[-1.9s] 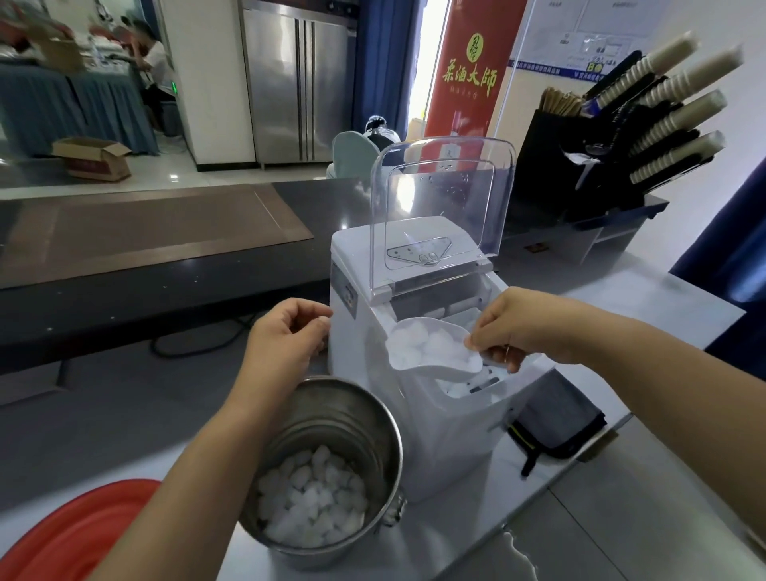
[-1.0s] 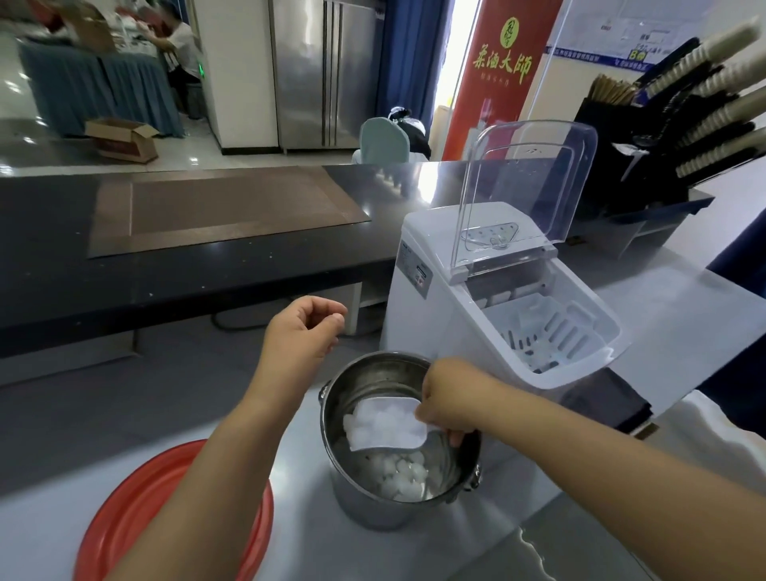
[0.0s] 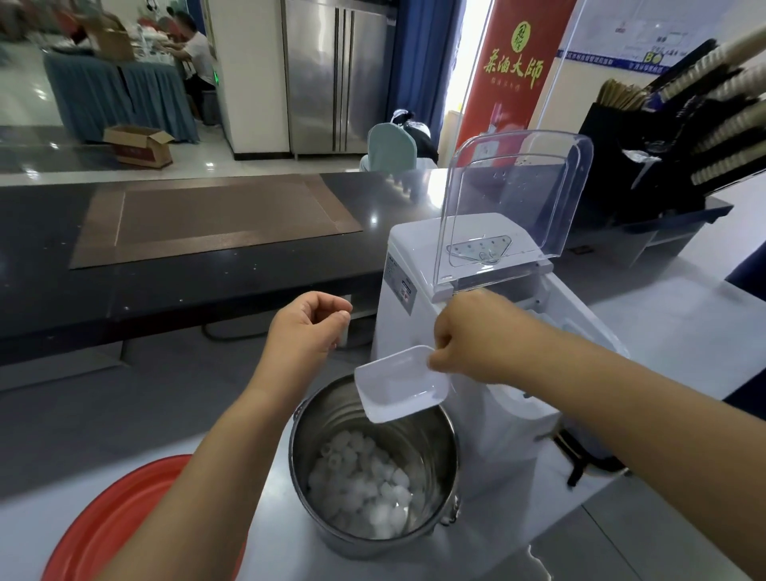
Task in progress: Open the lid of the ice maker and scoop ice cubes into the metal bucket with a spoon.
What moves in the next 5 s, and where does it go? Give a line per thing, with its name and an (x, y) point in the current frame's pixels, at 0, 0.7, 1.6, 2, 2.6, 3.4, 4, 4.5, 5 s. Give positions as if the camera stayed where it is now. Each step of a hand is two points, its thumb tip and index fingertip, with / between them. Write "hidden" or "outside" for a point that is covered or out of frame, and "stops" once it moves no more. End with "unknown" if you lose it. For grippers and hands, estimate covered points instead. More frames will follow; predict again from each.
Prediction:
white plastic ice scoop: (403, 383) (555, 331) (544, 357) (546, 357) (510, 374) (502, 375) (511, 341) (492, 341) (405, 402)
left hand: (343, 313)/(350, 308) (425, 292)/(418, 282) (444, 287)/(441, 280) (444, 288)/(441, 281) (443, 288)/(440, 280) (442, 288)/(442, 280) (436, 291)/(441, 279) (384, 295)/(395, 289) (333, 304)/(346, 298)
right hand: (429, 350)/(447, 360) (568, 302)/(593, 307) (552, 319)/(553, 310) (557, 324)/(572, 326) (523, 348)/(546, 350) (518, 358)/(548, 361) (536, 334)/(553, 344) (522, 335)/(543, 351) (453, 402)/(472, 422)

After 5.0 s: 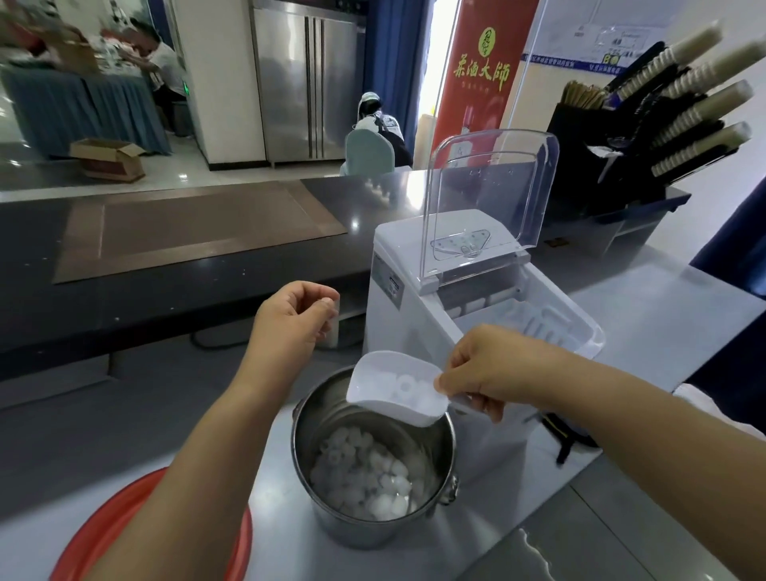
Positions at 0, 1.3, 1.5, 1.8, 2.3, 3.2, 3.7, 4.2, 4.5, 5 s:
white plastic ice scoop: (400, 388) (445, 334) (491, 299) (534, 319) (547, 334) (542, 344) (543, 344) (513, 357) (539, 338) (505, 373)
left hand: (325, 301)/(337, 294) (377, 293)/(384, 287) (406, 287)/(404, 281) (420, 278)/(409, 265) (433, 271)/(427, 267) stops
right hand: (445, 385)/(463, 401) (469, 310)/(488, 318) (515, 283)/(543, 290) (545, 295)/(565, 294) (544, 292)/(535, 302) (537, 309)/(552, 302) (537, 309)/(543, 311) (515, 333)/(527, 329) (534, 298)/(531, 302) (515, 347)/(526, 347)

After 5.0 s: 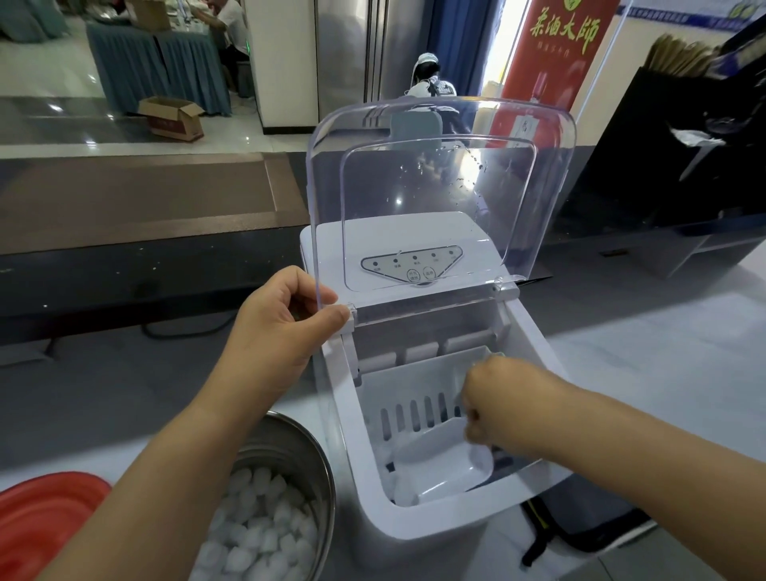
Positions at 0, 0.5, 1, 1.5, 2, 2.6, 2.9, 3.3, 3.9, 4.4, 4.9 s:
white plastic ice scoop: (444, 460) (429, 470) (426, 444) (419, 404) (238, 511) (209, 555) (232, 513) (381, 414) (481, 409) (423, 435) (415, 437)
left hand: (345, 305)/(334, 303) (346, 305)/(333, 303) (346, 306)/(334, 304) (300, 311)/(298, 292) (161, 342)/(162, 332) (122, 360)/(124, 355) (159, 348)/(166, 342) (268, 330)/(269, 319) (326, 306)/(328, 291) (337, 306)/(342, 296) (334, 307)/(344, 298)
right hand: (467, 423)/(483, 427) (454, 446)/(472, 459) (453, 425)/(477, 439) (455, 395)/(488, 429) (302, 505)/(331, 569) (259, 537)/(279, 551) (282, 499)/(316, 513) (423, 405)/(467, 443) (496, 364)/(517, 364) (440, 404)/(464, 400) (440, 409)/(460, 418)

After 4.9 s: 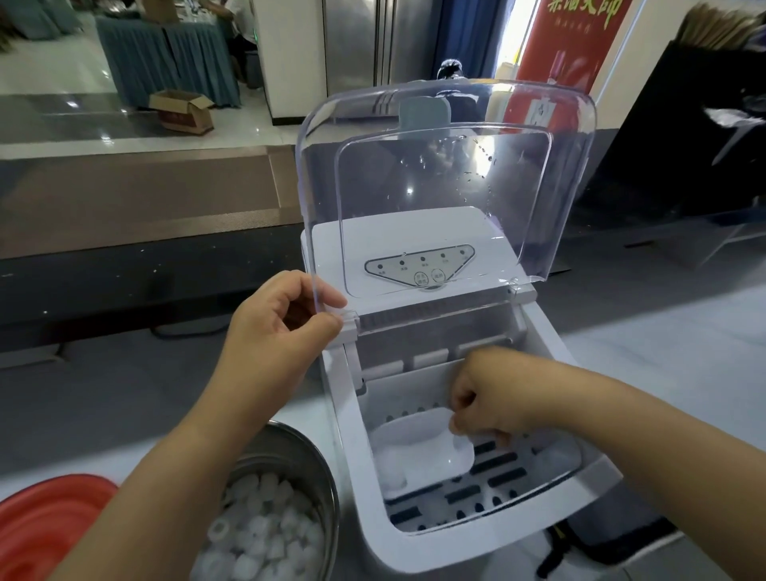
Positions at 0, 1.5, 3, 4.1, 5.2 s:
white plastic ice scoop: (424, 452) (429, 481) outside (211, 565) outside
left hand: (335, 315)/(345, 306) (334, 314)/(344, 305) (121, 380)/(118, 373) (52, 412)/(48, 413) (146, 447)/(145, 448)
right hand: (450, 421)/(471, 431) (451, 440)/(466, 442) outside (248, 548)/(284, 533) (212, 525)/(198, 549)

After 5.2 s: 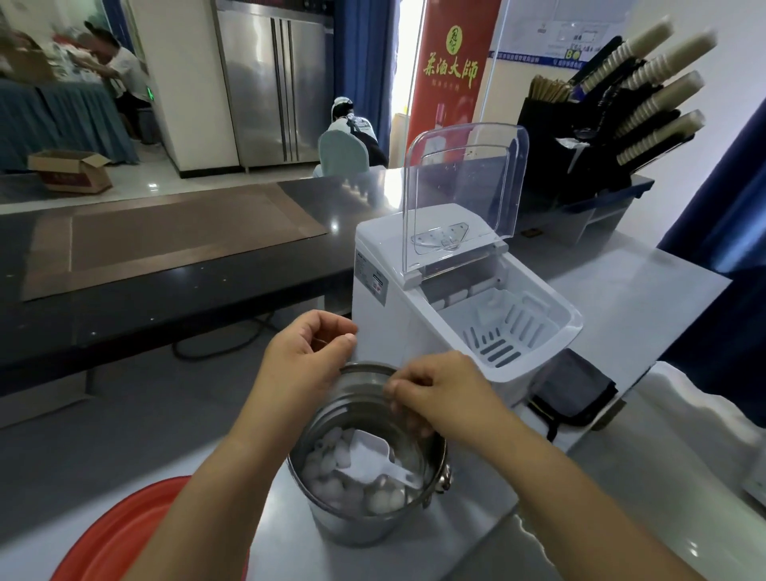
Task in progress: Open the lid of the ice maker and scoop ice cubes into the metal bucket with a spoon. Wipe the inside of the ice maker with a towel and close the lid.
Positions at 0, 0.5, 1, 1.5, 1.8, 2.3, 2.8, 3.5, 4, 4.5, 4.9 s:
yellow and grey towel: (571, 389) (571, 389) (571, 389) (577, 372) (577, 369) (599, 370) (646, 343) (729, 303) (708, 296) (652, 271) (662, 260)
left hand: (352, 335)/(358, 331) (539, 305)/(545, 299) (641, 350)/(655, 350) (589, 414)/(580, 397) (575, 390)/(575, 393) (599, 313)/(611, 317) (648, 265)/(658, 267) (649, 226)/(640, 220) (686, 290)/(683, 289) (684, 214)/(675, 219) (676, 194)/(682, 204)
right hand: (389, 384)/(386, 398) (575, 304)/(570, 309) (638, 332)/(635, 335) (630, 365)/(624, 366) (622, 373)/(618, 373) (605, 362)/(611, 345) (638, 319)/(638, 320) (740, 211)/(736, 202) (744, 186)/(745, 175) (690, 230)/(685, 229) (656, 236)/(648, 215)

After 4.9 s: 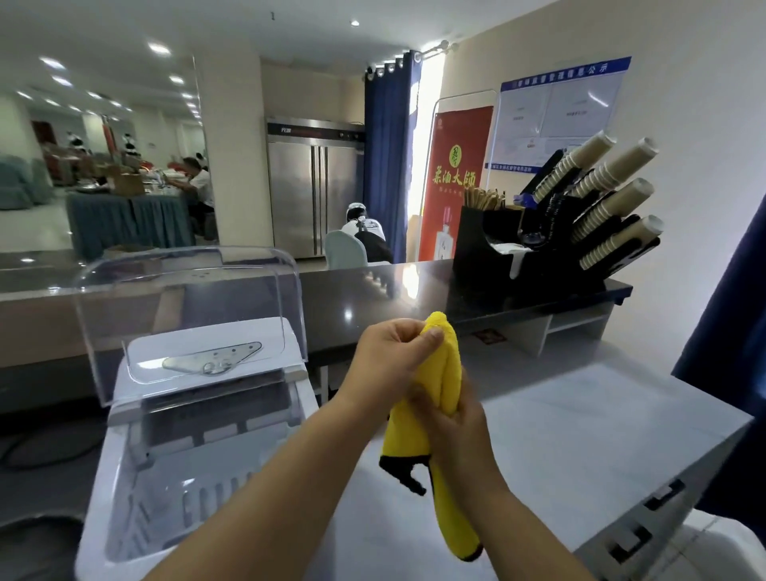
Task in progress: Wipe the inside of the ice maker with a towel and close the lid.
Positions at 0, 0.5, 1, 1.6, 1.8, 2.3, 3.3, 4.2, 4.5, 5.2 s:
yellow and grey towel: (431, 413) (307, 341) (250, 340) (157, 341) (141, 363) (263, 387) (240, 414) (340, 392) (291, 413) (155, 497)
left hand: (441, 326)/(446, 339) (147, 283)/(146, 299) (59, 270)/(151, 285) (58, 274)/(146, 291) (73, 281)/(156, 302) (87, 290)/(151, 298) (66, 309)/(159, 318) (54, 308)/(163, 323) (56, 309)/(161, 323) (72, 314)/(159, 327)
right hand: (410, 381)/(423, 349) (308, 302)/(320, 270) (253, 303)/(269, 272) (121, 330)/(120, 277) (100, 356)/(98, 307) (226, 414)/(205, 376) (176, 472)/(155, 436) (287, 381)/(269, 358) (247, 400)/(216, 393) (140, 470)/(53, 498)

